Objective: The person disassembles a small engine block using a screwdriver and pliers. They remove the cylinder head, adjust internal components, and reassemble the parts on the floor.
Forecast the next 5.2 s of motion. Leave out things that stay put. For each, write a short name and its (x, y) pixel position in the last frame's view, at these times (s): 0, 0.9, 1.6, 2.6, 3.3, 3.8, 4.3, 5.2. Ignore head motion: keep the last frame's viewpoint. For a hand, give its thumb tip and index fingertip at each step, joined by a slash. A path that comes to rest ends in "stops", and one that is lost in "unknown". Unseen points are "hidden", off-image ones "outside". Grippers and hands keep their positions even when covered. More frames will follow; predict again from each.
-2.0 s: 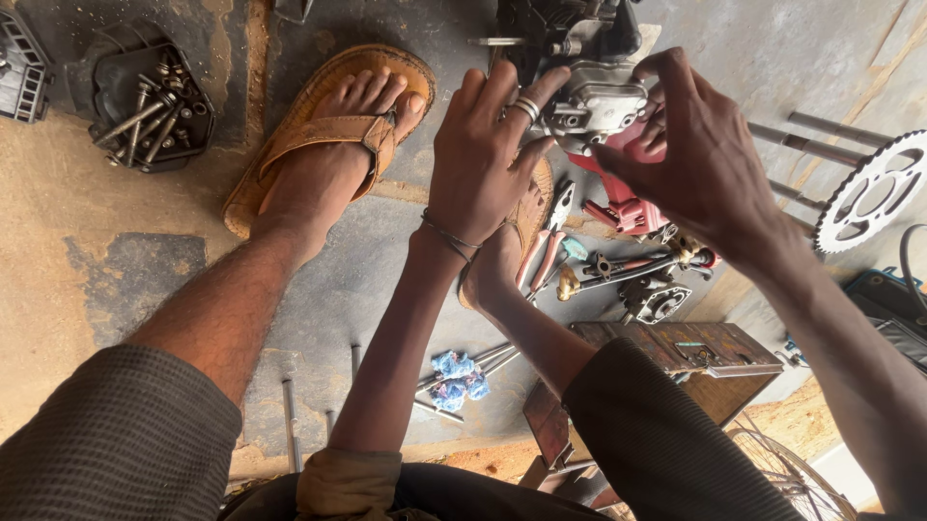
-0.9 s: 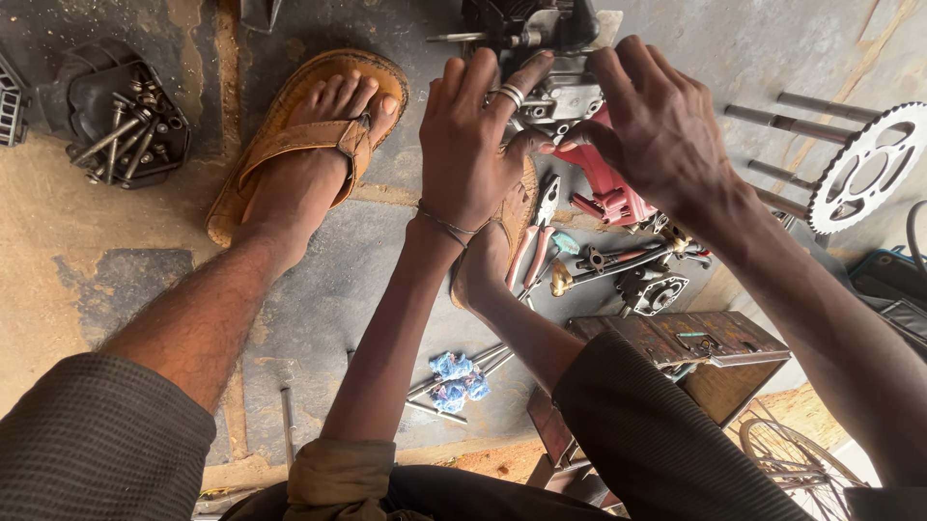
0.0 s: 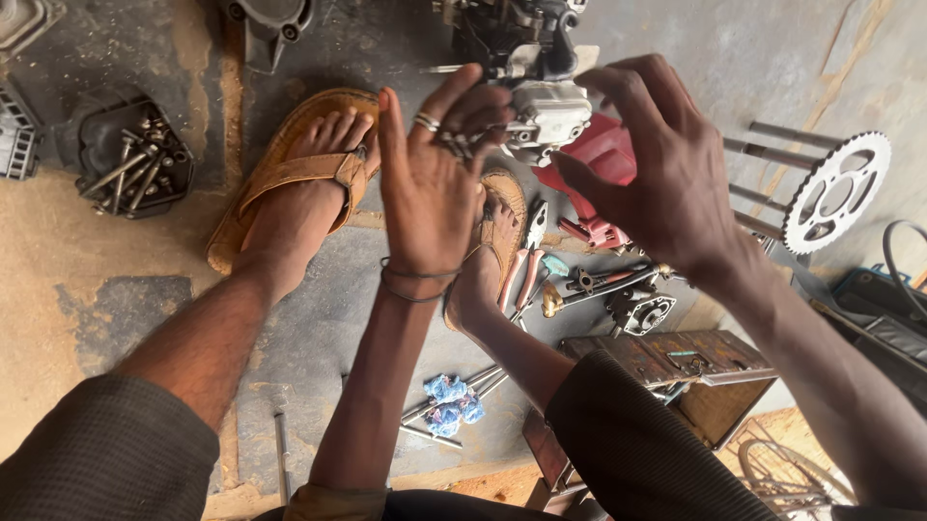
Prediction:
short steel bolt: (461, 146) (582, 131) (571, 137) (572, 138) (576, 131) (574, 138) (576, 127) (575, 127)
short steel bolt: (448, 142) (453, 151) (428, 140) (423, 143) (424, 138) (424, 144) (427, 137) (424, 136)
left hand: (381, 102)/(471, 79) (368, 108)/(477, 76) (342, 105)/(451, 73) (341, 108)/(449, 79) (339, 107)/(446, 78) (343, 105)/(450, 79) (345, 106)/(450, 77) (341, 96)/(446, 69)
right hand: (556, 166)/(580, 85) (598, 142)/(592, 121) (584, 153)/(584, 137) (566, 145)/(594, 140) (580, 151)/(584, 143) (579, 150)/(591, 147) (585, 151)/(586, 141) (589, 142)/(586, 137)

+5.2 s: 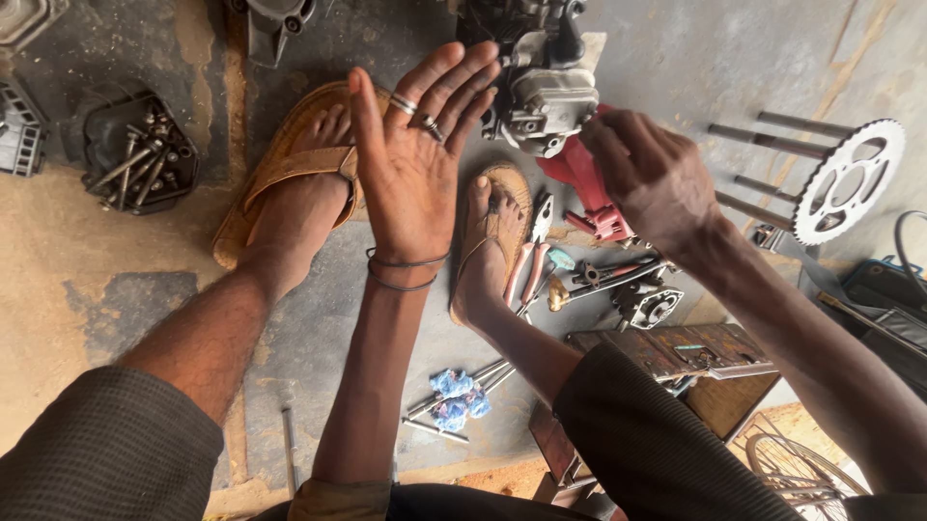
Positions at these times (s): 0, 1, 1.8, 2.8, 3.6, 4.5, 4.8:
short steel bolt: (433, 129) (434, 121) (438, 125) hidden hidden (461, 129) (479, 138)
left hand: (349, 87)/(456, 59) (352, 87)/(457, 59) (354, 86)/(459, 59) (485, 44)/(583, 34) (406, 45)/(497, 50) (384, 75)/(485, 57) (405, 79)/(513, 60)
right hand: (600, 135)/(597, 130) (604, 142)/(600, 121) (587, 138)/(602, 128) (537, 157)/(542, 142) (585, 145)/(591, 135) (598, 166)/(603, 133) (575, 150)/(589, 130)

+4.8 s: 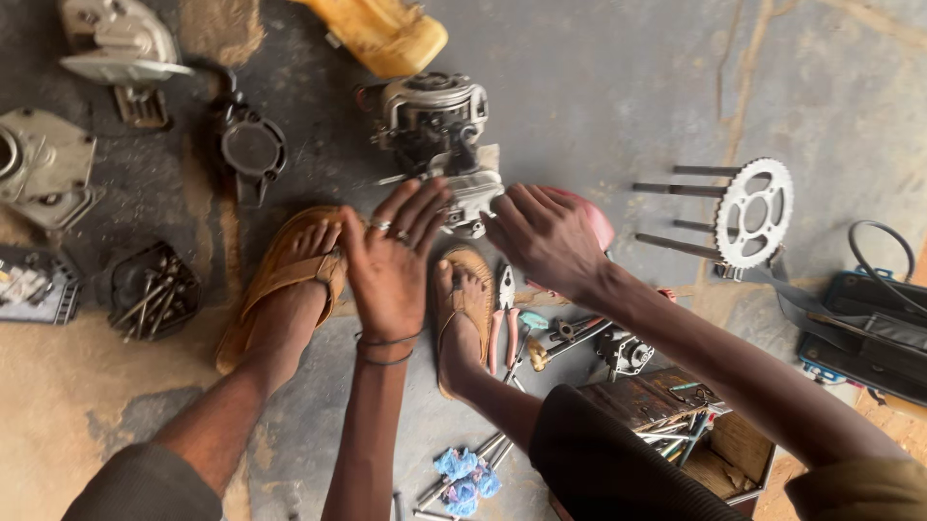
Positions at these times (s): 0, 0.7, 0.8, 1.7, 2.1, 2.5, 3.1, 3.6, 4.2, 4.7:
short steel bolt: (404, 237) (454, 236) (452, 234) (456, 227) (450, 220) (448, 229) hidden hidden hidden hidden
left hand: (339, 213)/(414, 180) (325, 224)/(400, 184) (321, 223)/(396, 186) (320, 226)/(393, 191) (322, 226)/(383, 192) (322, 223)/(378, 195) (317, 227)/(375, 196) stops
right hand: (485, 226)/(488, 210) (471, 244)/(466, 228) (469, 243)/(463, 229) (458, 238)/(466, 222) (466, 232)/(450, 221) (464, 236)/(459, 223) (473, 232)/(450, 220) (465, 233)/(450, 224) stops

